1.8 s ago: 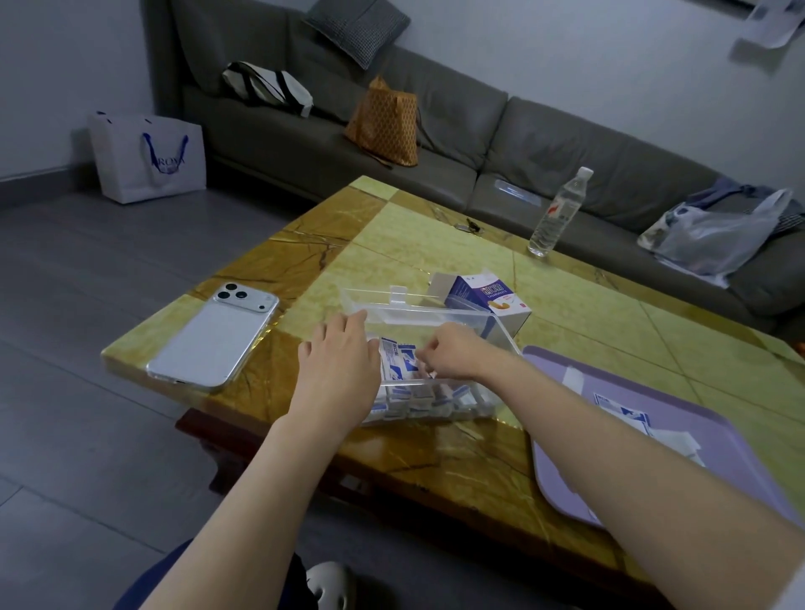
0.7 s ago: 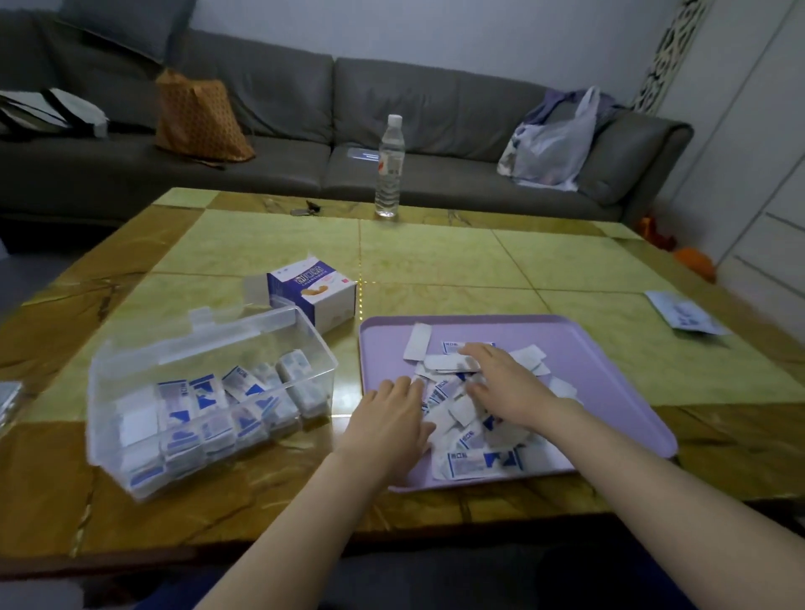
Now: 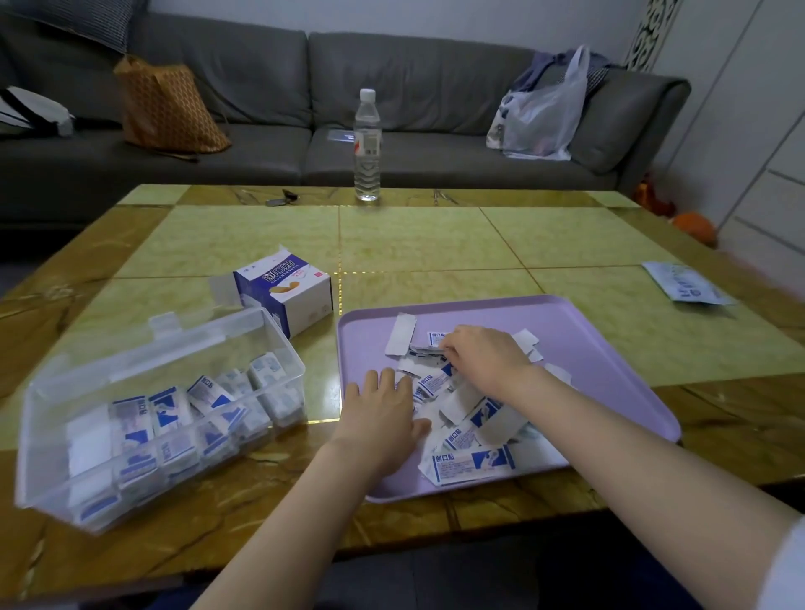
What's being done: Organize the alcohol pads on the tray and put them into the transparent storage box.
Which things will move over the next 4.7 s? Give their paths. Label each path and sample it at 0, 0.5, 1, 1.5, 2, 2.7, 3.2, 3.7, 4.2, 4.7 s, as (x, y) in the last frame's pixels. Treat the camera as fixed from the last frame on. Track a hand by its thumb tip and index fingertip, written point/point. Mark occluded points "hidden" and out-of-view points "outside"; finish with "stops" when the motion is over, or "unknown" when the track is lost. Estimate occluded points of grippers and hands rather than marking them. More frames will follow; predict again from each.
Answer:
stack of blue-and-white alcohol pads: (430, 353) (425, 375) (425, 406) (419, 388) (317, 365) (188, 368) (186, 393) (199, 397) stops
left hand: (427, 407)/(406, 378) (423, 386)/(400, 340) (402, 432)/(412, 403) (391, 389)/(401, 380) (290, 349)/(293, 359) (40, 413)/(38, 367) (18, 431)/(6, 386) (13, 432)/outside (27, 430)/(12, 385) (303, 432)/(322, 402)
right hand: (456, 344)/(458, 360) (458, 384)/(439, 371) (448, 422)/(421, 404) (439, 389)/(426, 387) (341, 360)/(333, 362) (221, 349)/(223, 371) (213, 393)/(222, 394) (218, 401)/(230, 400) (195, 350)/(208, 361) (366, 342)/(363, 336)

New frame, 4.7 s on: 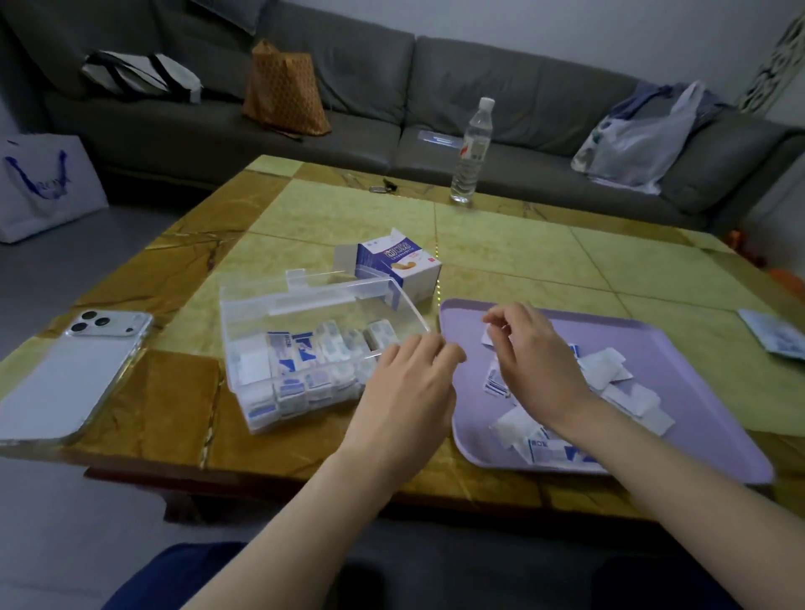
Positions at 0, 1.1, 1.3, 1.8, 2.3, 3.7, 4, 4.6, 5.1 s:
stack of blue-and-white alcohol pads: hidden (539, 392) (543, 392) (554, 388) (518, 370) (520, 384) (514, 390) stops
left hand: (439, 387)/(456, 366) (557, 434)/(519, 390) (558, 433)/(521, 395) (536, 396)/(521, 405) (507, 343)/(526, 366) (502, 387)/(496, 378) (497, 387)/(504, 384) (468, 416)/(490, 395) (492, 390)/(491, 379)
right hand: (492, 324)/(486, 319) (595, 384)/(583, 359) (595, 386)/(608, 386) (584, 338)/(574, 339) (538, 380)/(513, 353) (535, 393)/(528, 333) (531, 394)/(513, 377) (529, 402)/(508, 362) (523, 396)/(504, 383)

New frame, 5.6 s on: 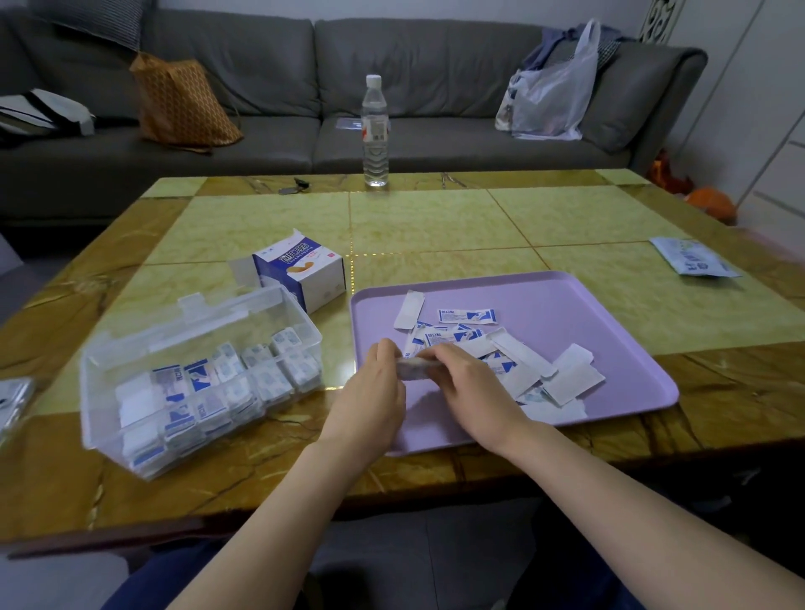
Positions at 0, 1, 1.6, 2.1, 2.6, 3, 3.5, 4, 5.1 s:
stack of blue-and-white alcohol pads: (416, 366) (290, 344) (208, 315) (256, 342) (261, 357) (261, 360) (267, 359) hidden (259, 364)
left hand: (391, 368)/(398, 363) (266, 340)/(276, 339) (196, 347)/(163, 303) (205, 378)/(214, 370) (204, 376)/(216, 368) (205, 374)/(217, 367) (203, 374)/(217, 365) (217, 372)/(220, 357) (441, 355)/(430, 328)
right hand: (427, 367)/(415, 361) (317, 342)/(303, 328) (223, 308)/(227, 319) (277, 330)/(283, 333) (280, 339)/(276, 348) (269, 350)/(271, 349) (277, 338)/(278, 346) (259, 292)/(262, 288) (506, 328)/(500, 331)

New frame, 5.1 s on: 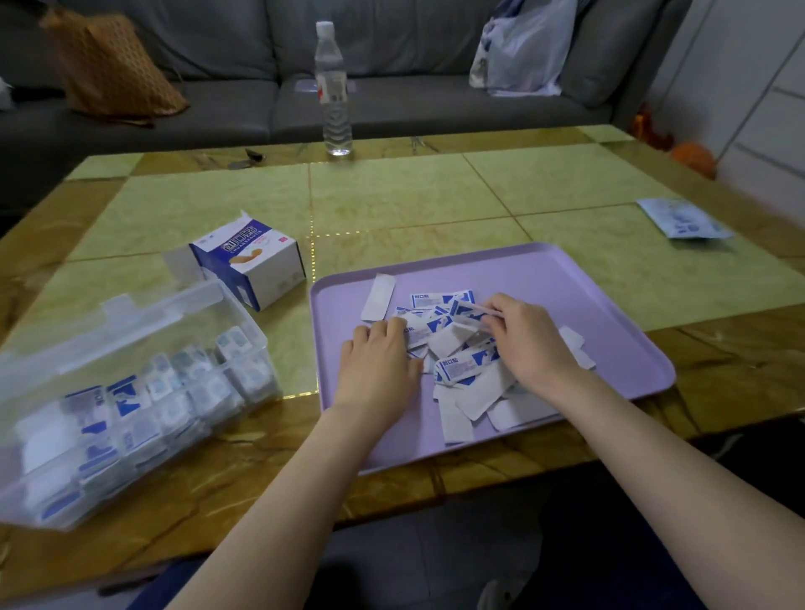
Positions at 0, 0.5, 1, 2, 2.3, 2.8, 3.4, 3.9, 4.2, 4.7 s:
stack of blue-and-white alcohol pads: (440, 326) (433, 322) (426, 302) (388, 351) (392, 352) (381, 304) (404, 317) (388, 367) (392, 354) (400, 361)
left hand: (414, 348)/(401, 318) (435, 341)/(428, 303) (401, 314)/(417, 283) (382, 360)/(371, 326) (390, 356)/(382, 349) (359, 324)/(353, 332) (390, 311)/(398, 344) (369, 373)/(372, 355) (366, 356)/(365, 354) (386, 363)/(375, 352)
right hand: (486, 313)/(480, 316) (448, 327)/(426, 297) (445, 294)/(445, 288) (400, 353)/(404, 346) (403, 329)/(412, 345) (433, 301)/(448, 312) (396, 339)/(393, 335) (411, 365)/(386, 354) (416, 349)/(401, 347) (407, 364)/(398, 333)

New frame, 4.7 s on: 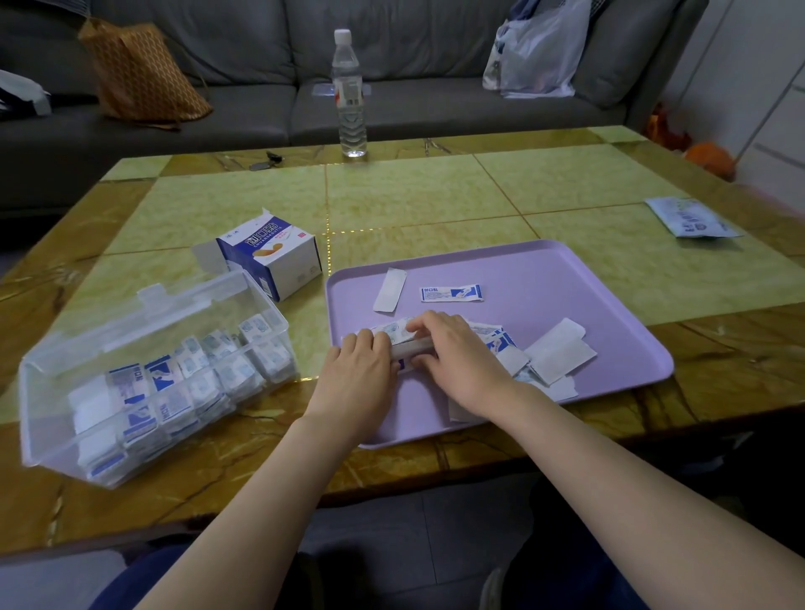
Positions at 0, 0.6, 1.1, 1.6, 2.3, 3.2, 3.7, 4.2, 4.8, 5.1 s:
stack of blue-and-white alcohol pads: (409, 348) (408, 346) (400, 353) (395, 342) (375, 351) (361, 342) (277, 353) (113, 369) (82, 395) (83, 399)
left hand: (396, 349)/(386, 339) (379, 361)/(390, 352) (383, 363)/(384, 349) (376, 344)/(370, 349) (358, 361)/(356, 362) (344, 333)/(342, 340) (255, 329)/(263, 330) (92, 338)/(78, 331) (19, 405)/(15, 372) (21, 402)/(13, 367)
right hand: (416, 351)/(408, 323) (433, 348)/(406, 340) (423, 359)/(406, 360) (406, 339)/(395, 330) (388, 345)/(381, 342) (381, 350)/(373, 347) (317, 350)/(302, 348) (146, 353)/(140, 351) (103, 391)/(129, 401) (84, 401)/(121, 392)

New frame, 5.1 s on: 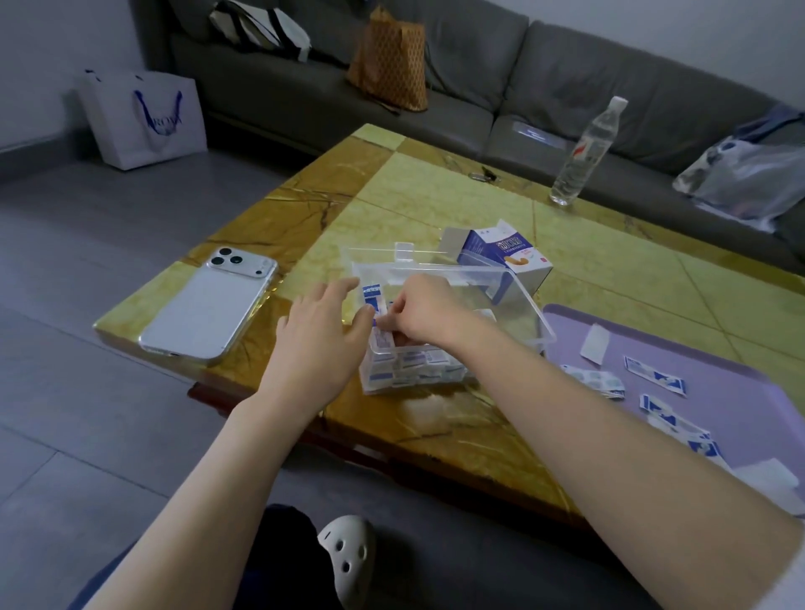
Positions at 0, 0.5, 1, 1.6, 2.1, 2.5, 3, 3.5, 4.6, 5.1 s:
stack of blue-and-white alcohol pads: (594, 381) (594, 381) (594, 381) (594, 381) (597, 382) (600, 384) (621, 382) (631, 372) (603, 404) (606, 407)
left hand: (370, 300)/(358, 268) (371, 298)/(357, 267) (523, 350)/(538, 334) (597, 396)/(590, 369) (595, 393)/(569, 367) (593, 390)/(571, 382) (644, 402)/(632, 395) (605, 379)/(602, 378) (582, 393)/(588, 385) (587, 402)/(596, 395)
right hand: (372, 316)/(387, 321) (391, 301)/(386, 312) (593, 333)/(583, 323) (622, 368)/(591, 337) (608, 357)/(603, 344) (644, 354)/(661, 355) (645, 394)/(644, 388) (645, 394)/(646, 358) (630, 411)/(606, 396) (611, 411)/(593, 402)

